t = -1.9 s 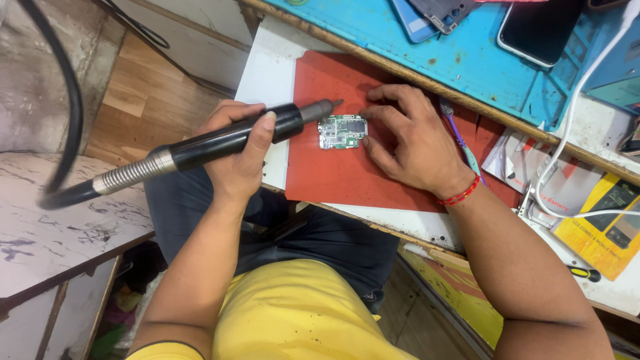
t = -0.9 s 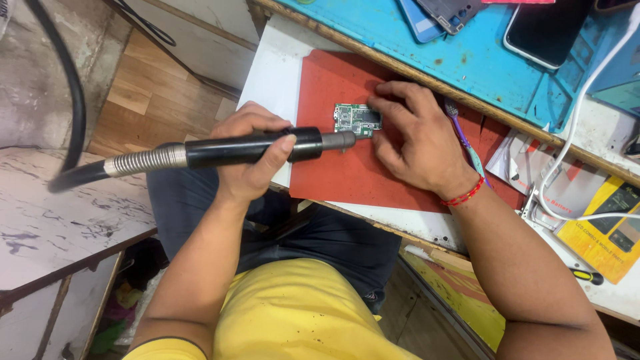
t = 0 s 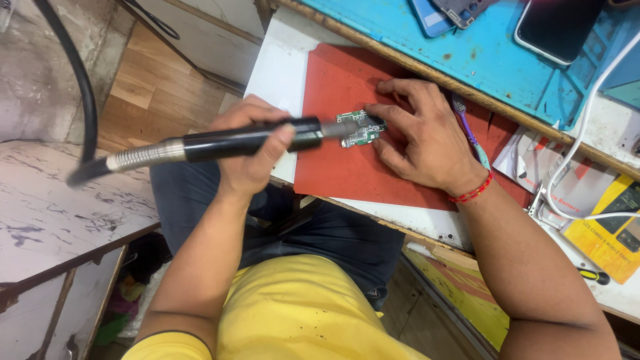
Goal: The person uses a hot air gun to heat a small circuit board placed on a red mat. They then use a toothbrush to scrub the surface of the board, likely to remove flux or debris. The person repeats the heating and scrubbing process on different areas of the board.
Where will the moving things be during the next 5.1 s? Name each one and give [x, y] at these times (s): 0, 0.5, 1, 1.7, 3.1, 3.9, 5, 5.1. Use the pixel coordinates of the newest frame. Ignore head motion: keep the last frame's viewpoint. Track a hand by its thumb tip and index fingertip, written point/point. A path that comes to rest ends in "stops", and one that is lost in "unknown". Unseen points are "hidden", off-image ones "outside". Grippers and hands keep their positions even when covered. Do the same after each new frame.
black hot air gun: [243, 141] [247, 143] [246, 141] [250, 143] [248, 144] [230, 140] [239, 137] [245, 147]
left hand: [285, 122]/[277, 115] [294, 127]/[284, 116] [295, 126]/[285, 116] [299, 130]/[288, 117] [289, 126]/[282, 117] [279, 122]/[272, 112] [288, 122]/[280, 120] [291, 132]/[284, 123]
right hand: [381, 144]/[373, 108] [378, 143]/[374, 104] [379, 138]/[373, 108] [379, 135]/[375, 106] [382, 130]/[377, 102] [384, 129]/[384, 103] [379, 140]/[374, 107] [379, 140]/[374, 109]

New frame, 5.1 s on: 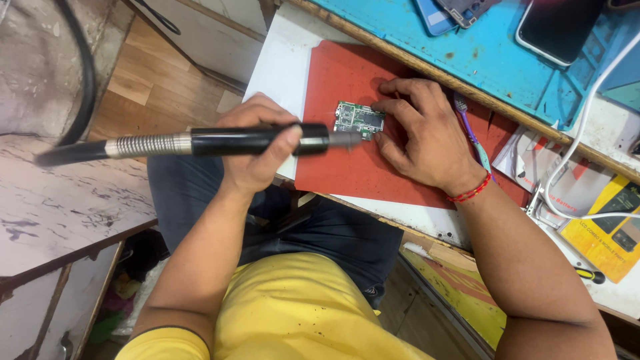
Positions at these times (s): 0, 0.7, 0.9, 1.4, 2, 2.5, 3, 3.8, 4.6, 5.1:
black hot air gun: [248, 141] [251, 135] [254, 136] [252, 139] [234, 126] [235, 126] [233, 124] [245, 128] [251, 133] [316, 151]
left hand: [295, 126]/[288, 118] [296, 118]/[286, 113] [298, 121]/[289, 114] [295, 121]/[286, 114] [281, 109]/[274, 103] [282, 109]/[274, 105] [279, 105]/[272, 101] [294, 112]/[282, 107] [297, 122]/[286, 109] [254, 170]/[269, 136]
right hand: [382, 137]/[378, 105] [382, 133]/[374, 105] [383, 136]/[376, 105] [387, 130]/[386, 102] [379, 137]/[377, 98] [382, 134]/[381, 96] [385, 134]/[380, 98] [386, 135]/[379, 99] [384, 137]/[379, 99] [372, 142]/[364, 109]

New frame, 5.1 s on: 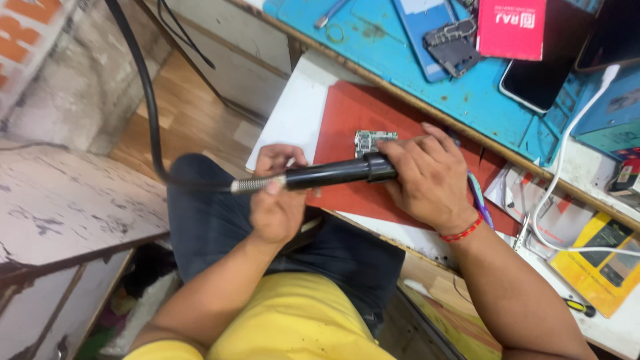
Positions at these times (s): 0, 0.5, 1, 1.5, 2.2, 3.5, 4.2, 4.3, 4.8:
black hot air gun: [335, 173] outside outside hidden hidden hidden hidden hidden hidden
small green circuit board: [375, 143] [375, 143] [375, 143] [375, 143] [331, 139] [353, 149] [356, 149] [356, 154] [376, 143]
purple and teal toothbrush: [474, 185] [474, 185] [474, 185] [457, 180] [434, 173] [389, 188] [397, 167] [374, 186] [384, 185]
left hand: [282, 184]/[296, 157] outside outside [364, 192]/[358, 142] [348, 167]/[335, 138] [352, 177]/[346, 147] stops
right hand: [383, 170]/[378, 141] [359, 194]/[356, 157] [368, 198]/[361, 169] [429, 139]/[435, 135] [427, 188]/[422, 158] [398, 201]/[384, 159] [398, 184]/[383, 148] [382, 197]/[363, 161] [403, 192]/[378, 158]

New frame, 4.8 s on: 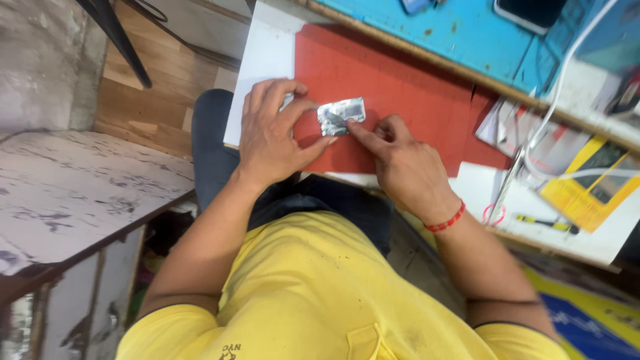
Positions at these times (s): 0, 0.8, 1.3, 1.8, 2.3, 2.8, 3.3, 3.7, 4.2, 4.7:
small green circuit board: [341, 116] [332, 126] [323, 117] [332, 117] [333, 115] [332, 117] [341, 118] [335, 116] [339, 118] [344, 119]
purple and teal toothbrush: [368, 140] [372, 131] [348, 147] [346, 151] [346, 136] [333, 131] [372, 143] [372, 129] [364, 122] [372, 135]
left hand: [330, 142]/[315, 112] [320, 146]/[307, 112] [319, 141]/[310, 106] [322, 145]/[311, 111] [321, 144]/[307, 109] [322, 152]/[313, 106] [327, 150]/[317, 111] [321, 137]/[317, 105] [329, 142]/[320, 104] [350, 140]/[323, 111]
right hand: [383, 151]/[354, 121] [383, 153]/[356, 118] [365, 150]/[347, 114] [363, 163]/[349, 124] [359, 160]/[342, 120] [354, 162]/[337, 120] [381, 172]/[366, 131] [384, 148]/[366, 113] [391, 131]/[354, 98] [384, 131]/[355, 112]

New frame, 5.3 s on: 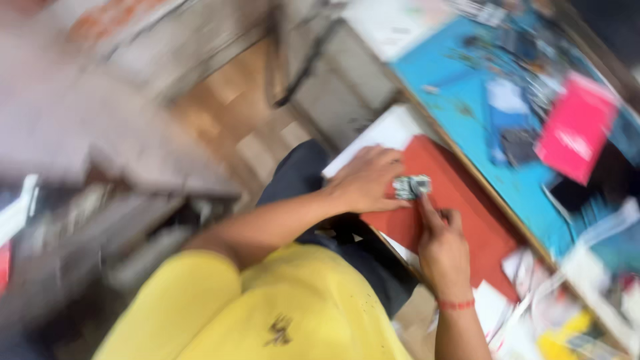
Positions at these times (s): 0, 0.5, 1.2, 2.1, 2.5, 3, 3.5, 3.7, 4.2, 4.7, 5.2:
small green circuit board: [411, 187] [419, 186] [404, 177] [404, 177] [412, 183] [411, 177] [408, 176] stops
purple and teal toothbrush: [430, 214] [433, 214] [438, 201] [440, 214] [422, 211] [406, 209] [425, 192] [425, 192] [427, 189] [419, 211] [415, 196]
left hand: [405, 207]/[402, 173] [402, 201]/[402, 175] outside outside [400, 203]/[408, 170] [394, 195]/[396, 169] [394, 196]/[399, 168] [395, 195]/[394, 172] [392, 195]/[392, 170] [393, 192]/[390, 168] [394, 191]/[393, 164]
right hand: [428, 220]/[422, 190] [424, 224]/[426, 186] [432, 205]/[440, 180] [430, 219]/[438, 196] [424, 223]/[423, 191] [413, 220]/[409, 186] [419, 218]/[415, 181] [421, 210]/[417, 176] [423, 203]/[421, 168] [424, 225]/[423, 186] [420, 213]/[419, 180]

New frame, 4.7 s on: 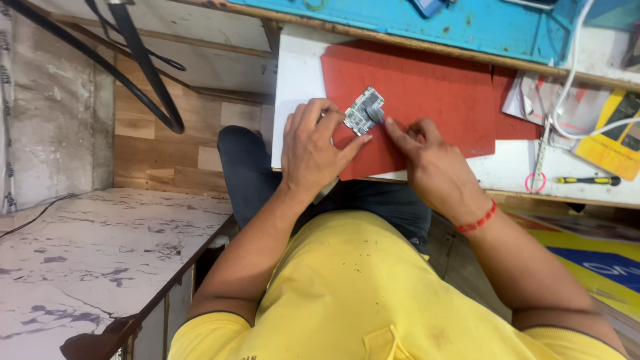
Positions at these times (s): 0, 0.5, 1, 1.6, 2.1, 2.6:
purple and teal toothbrush: [402, 138] [386, 124] [381, 139] [395, 114] [374, 135] [441, 107]
left hand: [363, 139]/[342, 119] [364, 137]/[342, 113] [359, 136]/[339, 116] [360, 140]/[339, 120] [358, 141]/[336, 106] [359, 145]/[340, 116]
right hand: [416, 147]/[388, 110] [403, 137]/[379, 106] [405, 141]/[370, 114] [407, 135]/[378, 103] [394, 152]/[363, 123] [446, 115]/[444, 89]

